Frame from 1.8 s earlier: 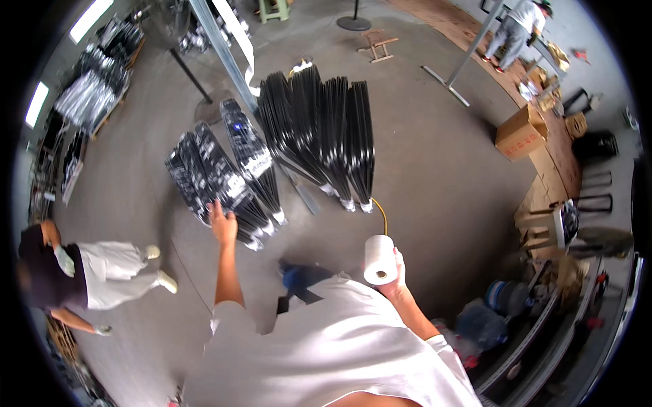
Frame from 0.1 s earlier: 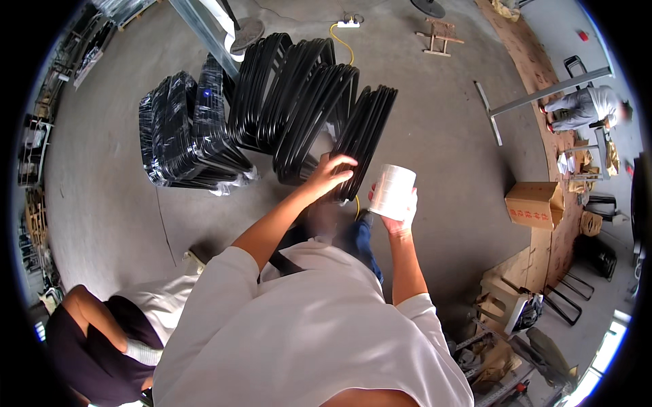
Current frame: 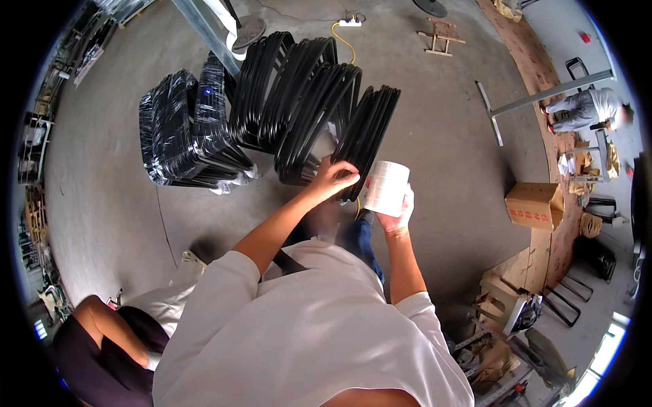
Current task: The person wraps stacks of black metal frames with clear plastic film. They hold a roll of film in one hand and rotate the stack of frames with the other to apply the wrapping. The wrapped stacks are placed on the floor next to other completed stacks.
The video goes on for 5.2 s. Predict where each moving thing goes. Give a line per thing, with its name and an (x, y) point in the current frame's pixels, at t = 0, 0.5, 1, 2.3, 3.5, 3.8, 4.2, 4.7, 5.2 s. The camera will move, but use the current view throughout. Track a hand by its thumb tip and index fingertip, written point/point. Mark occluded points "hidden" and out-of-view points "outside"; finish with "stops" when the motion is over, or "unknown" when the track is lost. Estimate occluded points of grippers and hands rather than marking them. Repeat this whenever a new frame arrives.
roll of clear plastic film: (386, 188) (377, 188) (376, 188) (407, 207) (382, 188) (381, 188) (387, 191) (373, 231) (342, 233)
stack of black metal frames: (367, 137) (367, 131) (367, 129) (365, 146) (369, 153) stops
left hand: (356, 179)/(355, 171) (356, 183)/(353, 178) (353, 179)/(350, 177) (334, 174)/(340, 178) (355, 172)/(363, 179) (353, 171)/(360, 177) (351, 166)/(357, 171) (318, 199)/(317, 201) (322, 244)/(324, 216)
right hand: (411, 182)/(385, 171) (394, 186)/(384, 166) (396, 183)/(383, 165) (427, 210)/(409, 194) (398, 185)/(380, 175) (382, 188)/(386, 171) (380, 196)/(393, 175) (369, 254)/(373, 216) (333, 252)/(350, 219)

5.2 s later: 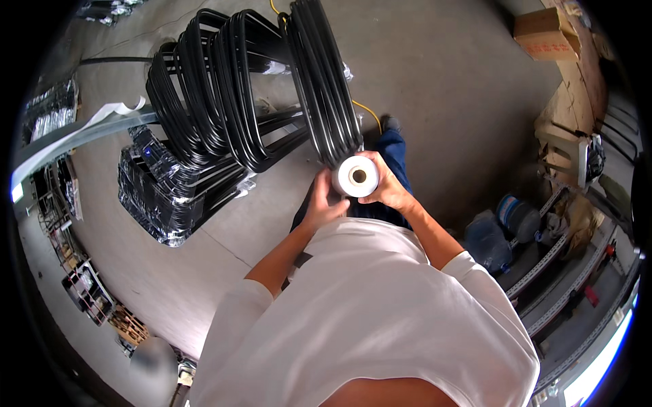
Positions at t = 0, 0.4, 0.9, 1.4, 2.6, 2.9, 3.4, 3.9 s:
roll of clear plastic film: (358, 176) (364, 171) (367, 161) (374, 156) (381, 195) (331, 135) (364, 84) (343, 82)
stack of black metal frames: (323, 83) (323, 83) (323, 83) (341, 81) (347, 83) (363, 66) (374, 50) (374, 50)
left hand: (347, 197)/(331, 167) (373, 193)/(339, 161) (391, 168)/(336, 166) (397, 158)/(349, 158) (394, 176)/(366, 214) (357, 132)/(317, 141) (373, 77)/(340, 67) (364, 91)/(327, 94)
right hand: (360, 201)/(357, 156) (365, 201)/(362, 153) (383, 179)/(365, 146) (405, 128)/(364, 126) (391, 127)/(376, 146) (409, 121)/(396, 138) (363, 96)/(354, 98) (307, 97)/(337, 100)

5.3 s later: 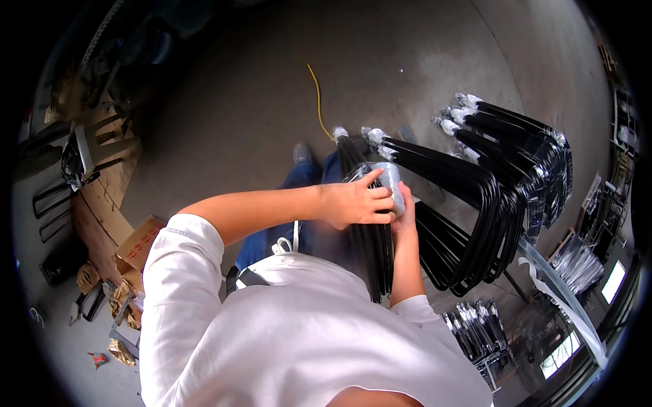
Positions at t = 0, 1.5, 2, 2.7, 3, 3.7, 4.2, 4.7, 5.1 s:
roll of clear plastic film: (387, 189) (328, 203) (326, 204) (313, 192) (327, 184) (348, 169) (397, 208) (356, 215) (322, 220)
stack of black metal frames: (371, 244) (371, 244) (371, 244) (365, 223) (369, 245) (369, 245) (357, 208) (355, 201) (355, 201)
left hand: (354, 212)/(389, 214) (334, 182)/(341, 156) (314, 210)/(319, 211) (309, 199)/(325, 197) (331, 207)/(341, 192) (348, 186)/(372, 165) (345, 187)/(366, 169) (317, 202)/(311, 171) (308, 213)/(315, 184)
right hand: (404, 182)/(385, 180) (386, 177)/(377, 176) (384, 175)/(376, 173) (351, 186)/(351, 183) (336, 179)/(336, 169) (339, 159)/(337, 158) (392, 182)/(389, 175) (359, 183)/(361, 172) (367, 187)/(370, 175)

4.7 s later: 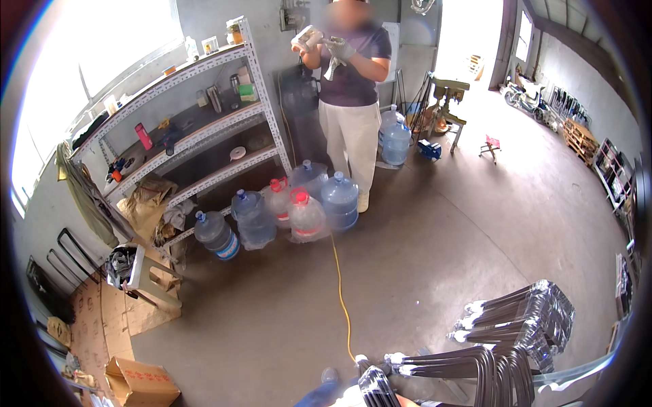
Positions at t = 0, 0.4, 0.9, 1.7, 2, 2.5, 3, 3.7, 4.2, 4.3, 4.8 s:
roll of clear plastic film: (379, 394) (353, 398) (347, 393) (374, 381) (421, 382) (355, 399) (340, 403) (347, 374) (423, 283) (431, 261) (442, 203)
stack of black metal frames: (377, 389) (377, 389) (382, 383) (388, 389) (390, 390) (384, 401) outside (398, 403) (445, 364) (447, 348) (427, 277)
left hand: (349, 389)/(346, 371) (344, 389)/(349, 376) (341, 391)/(348, 378) (376, 387)/(391, 372) (372, 384)/(390, 370) (359, 388)/(358, 374) (346, 403)/(345, 404) (349, 376)/(351, 368) (431, 280)/(427, 275) (441, 257)/(438, 256) (450, 197)/(447, 206)
right hand: (381, 375)/(382, 370) (387, 378)/(389, 372) (368, 385)/(375, 372) (406, 358)/(399, 360) (434, 362)/(426, 363) (382, 363)/(377, 362) (389, 387)/(374, 395) outside (451, 369)/(443, 369) (450, 353)/(443, 354) (428, 281)/(425, 281)

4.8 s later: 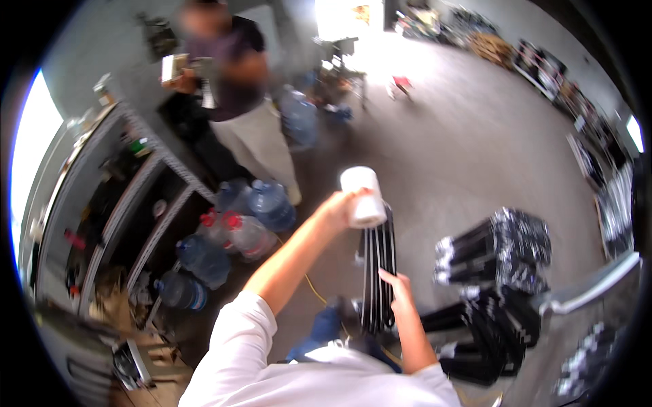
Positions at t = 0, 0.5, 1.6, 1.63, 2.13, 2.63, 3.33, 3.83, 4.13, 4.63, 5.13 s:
roll of clear plastic film: (363, 196) (368, 196) (406, 229) (417, 242) (346, 259) (327, 235) (380, 254) (397, 268) (416, 289) (339, 278) (353, 269)
stack of black metal frames: (378, 270) (365, 267) (375, 251) (375, 251) (367, 266) (367, 266) (367, 266) (378, 269) (379, 273) (365, 274) (365, 274)
left hand: (368, 190)/(369, 194) (372, 189)/(373, 195) (371, 288)/(360, 252) (371, 290)/(360, 253) (338, 268)/(331, 265) (334, 234)/(324, 233) (384, 263)/(369, 244) (369, 276)/(378, 282) (365, 294)/(383, 299) (340, 277)/(341, 279) (356, 297)/(336, 271)
right hand: (381, 273)/(378, 272) (365, 268)/(364, 271) (419, 220)/(409, 224) (428, 230)/(416, 232) (350, 270)/(347, 261) (382, 263)/(375, 264) (392, 248)/(387, 244) (406, 261)/(400, 260) (422, 284)/(412, 284) (347, 280)/(340, 277) (345, 274)/(360, 265)

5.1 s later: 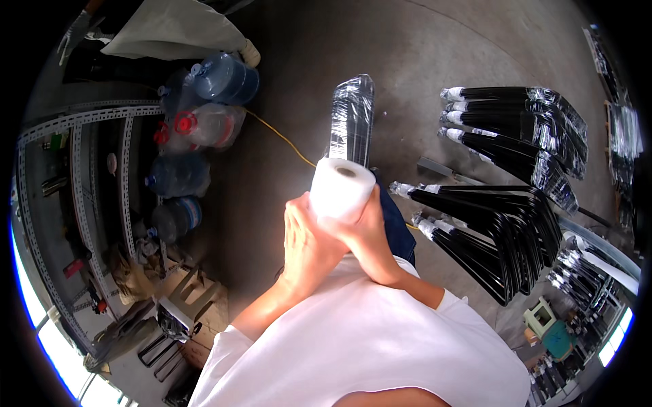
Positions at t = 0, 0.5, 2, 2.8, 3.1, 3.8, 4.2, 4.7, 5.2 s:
roll of clear plastic film: (341, 190) (408, 208) (392, 255) (348, 199) (342, 213) (327, 238) (330, 250) (358, 185) (373, 178)
stack of black metal frames: (351, 137) (359, 167) (370, 175) (380, 175) (380, 175) (380, 175) (399, 169) (448, 142) (430, 141)
left hand: (354, 232)/(316, 199) (326, 188)/(371, 202) (368, 142)/(394, 156) (341, 224)/(342, 211) (345, 229)/(346, 206) (328, 263)/(328, 232) (341, 278)/(321, 235) (351, 229)/(336, 170) (355, 216)/(359, 159)
right hand: (329, 211)/(352, 178) (416, 205)/(400, 195) (410, 249)/(386, 226) (372, 190)/(357, 185) (358, 204)/(341, 197) (368, 185)/(354, 180) (404, 161)/(374, 150) (456, 125)/(445, 108) (462, 130)/(453, 113)

